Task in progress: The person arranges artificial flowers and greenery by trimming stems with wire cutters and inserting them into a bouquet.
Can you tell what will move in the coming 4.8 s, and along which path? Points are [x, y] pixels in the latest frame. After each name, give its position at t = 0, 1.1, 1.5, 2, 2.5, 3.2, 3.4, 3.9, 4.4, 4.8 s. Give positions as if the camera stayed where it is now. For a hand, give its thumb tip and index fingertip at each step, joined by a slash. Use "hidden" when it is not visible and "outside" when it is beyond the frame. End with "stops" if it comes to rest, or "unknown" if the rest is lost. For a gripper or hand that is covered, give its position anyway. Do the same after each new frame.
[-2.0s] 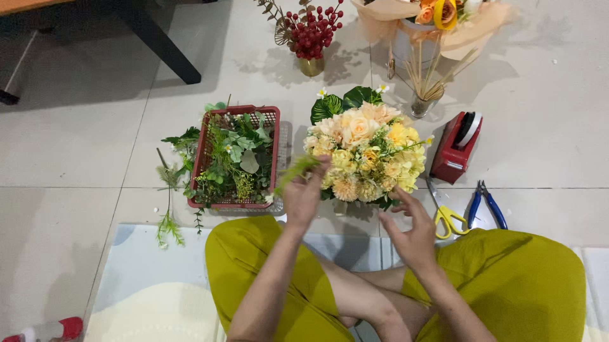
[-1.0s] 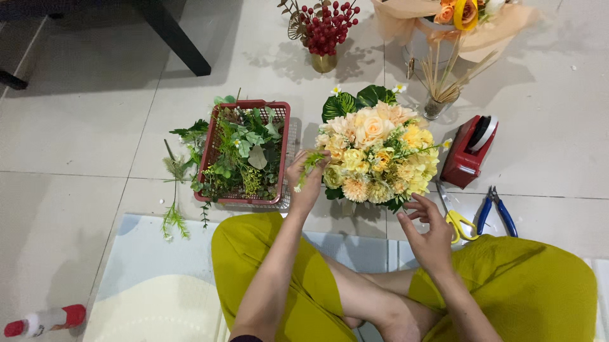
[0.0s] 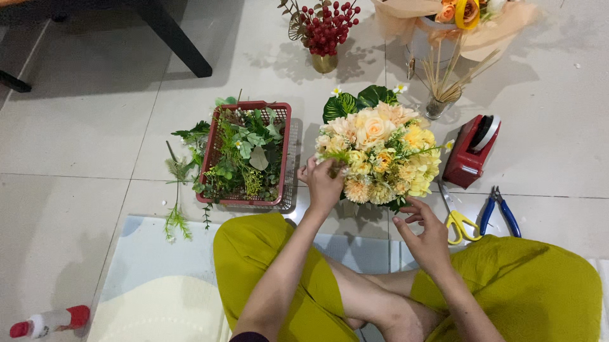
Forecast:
left hand: [342, 170]/[339, 168] [342, 166]/[341, 169] [343, 172]/[344, 168] [345, 173]/[347, 170] [345, 173]/[344, 161] [348, 154]/[349, 136] [330, 167]/[331, 149] [337, 162]/[341, 154] [325, 155]/[326, 153] [330, 157]/[331, 153]
right hand: [393, 219]/[407, 199] [389, 223]/[400, 204] [388, 222]/[400, 204] [388, 223]/[401, 203] [393, 224]/[404, 203] [395, 222]/[405, 201] [395, 222]/[404, 203] [357, 163]/[354, 156] [356, 169]/[358, 160] [366, 175]/[359, 167]

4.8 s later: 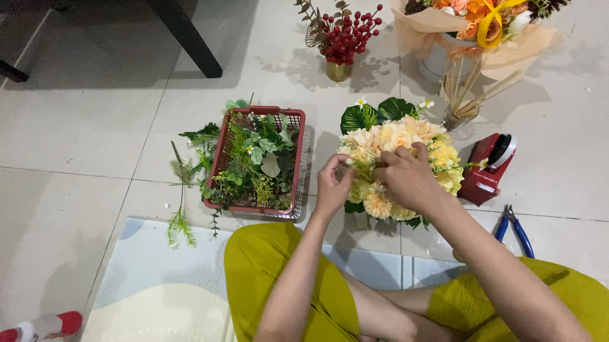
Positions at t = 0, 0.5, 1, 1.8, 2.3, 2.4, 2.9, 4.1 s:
light green sprig with white blossom: [360, 167] [372, 159] [362, 164] [377, 172] [381, 168] [381, 169] [377, 167] [370, 166]
left hand: [353, 168]/[353, 164] [364, 164]/[371, 153] [363, 184]/[365, 156] [359, 170]/[368, 132] [356, 169]/[370, 134] [358, 168]/[369, 136] [366, 169]/[368, 150] [345, 178]/[326, 175]
right hand: [388, 188]/[381, 179] [380, 179]/[381, 165] [366, 171]/[376, 145] [378, 181]/[378, 166] [385, 175]/[382, 165] [384, 175]/[381, 165] [381, 175]/[379, 162] [446, 230]/[458, 182]

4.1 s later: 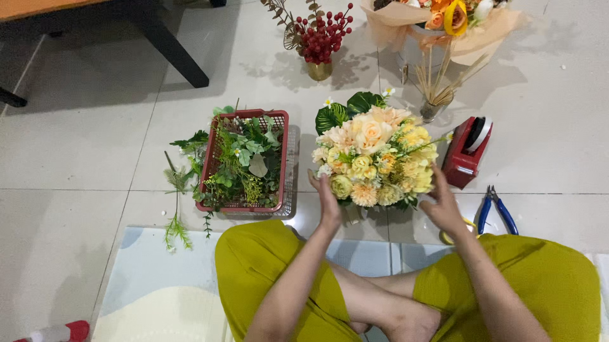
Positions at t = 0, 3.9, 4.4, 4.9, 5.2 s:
left hand: [321, 171]/[307, 171] [206, 239]/[211, 238] [300, 213]/[298, 200] [308, 186]/[311, 181] [319, 185]/[317, 186]

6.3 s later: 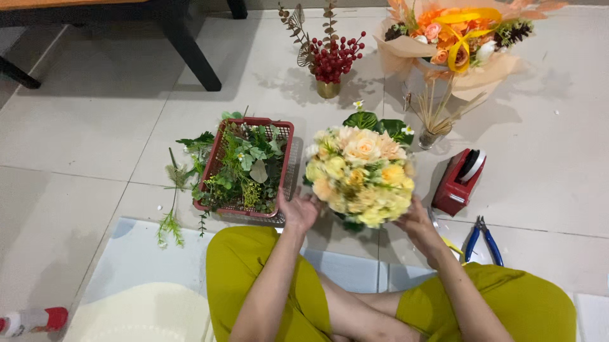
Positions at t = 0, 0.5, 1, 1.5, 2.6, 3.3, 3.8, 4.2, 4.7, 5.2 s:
dark green lobed leaf stem: [197, 144] [197, 144] [197, 144] [197, 144] [205, 143] [179, 108] [132, 102] [359, 194] [393, 220] [333, 217]
left hand: [279, 187]/[298, 188] [301, 190]/[326, 205] [278, 191]/[297, 197] [292, 184]/[313, 189] [196, 155]/[200, 157] [177, 116]/[173, 115] [151, 103]/[154, 96] [335, 199]/[332, 197] [368, 218]/[368, 228] [340, 214]/[351, 215]
right hand: [399, 226]/[407, 188] [408, 218]/[413, 185] [389, 225]/[389, 222] [406, 214]/[409, 196] unknown

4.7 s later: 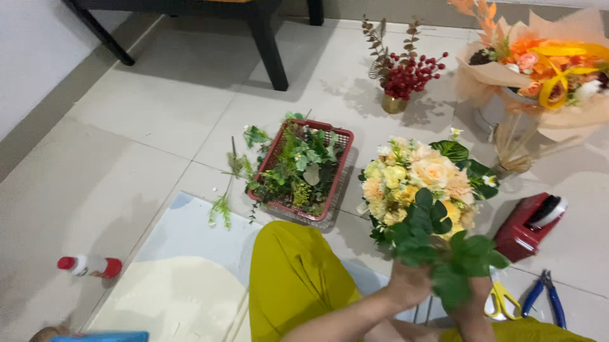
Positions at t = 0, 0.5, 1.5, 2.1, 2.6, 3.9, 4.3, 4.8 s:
yellow and peach flower bouquet: [422, 190] [422, 190] [422, 190] [422, 190] [422, 190] [422, 190] [422, 190] [408, 191]
dark green lobed leaf stem: [443, 249] [380, 232] [344, 191] [324, 190] [323, 190] [442, 248] [494, 264] outside
left hand: [421, 242]/[419, 252] [391, 232]/[403, 235] [369, 206]/[375, 214] [344, 201]/[353, 209] [349, 203]/[358, 209] [436, 262]/[442, 275] [470, 273]/[472, 285] [441, 272]/[418, 251]
right hand: [447, 266]/[443, 268] [429, 257]/[421, 252] [404, 260]/[403, 277] [478, 237]/[490, 221] outside [455, 281]/[453, 255] [498, 256]/[494, 267] [591, 257]/[573, 264]

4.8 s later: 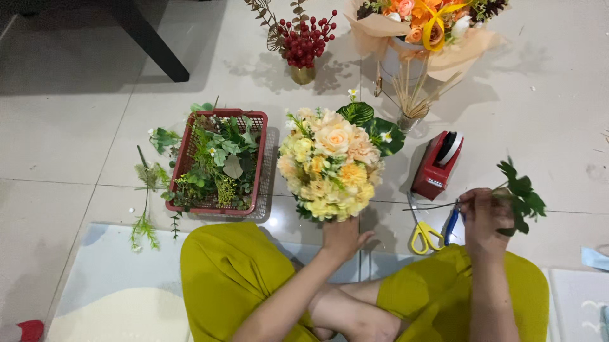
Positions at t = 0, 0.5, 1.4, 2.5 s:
dark green lobed leaf stem: [514, 198] [485, 204] [457, 214] [405, 246]
left hand: [374, 232]/[353, 217] [354, 232]/[344, 213] [350, 216]/[349, 211] [333, 205]/[317, 196]
right hand: [482, 187]/[470, 196] [461, 192]/[434, 189] [424, 205]/[401, 205] [368, 221]/[362, 216]

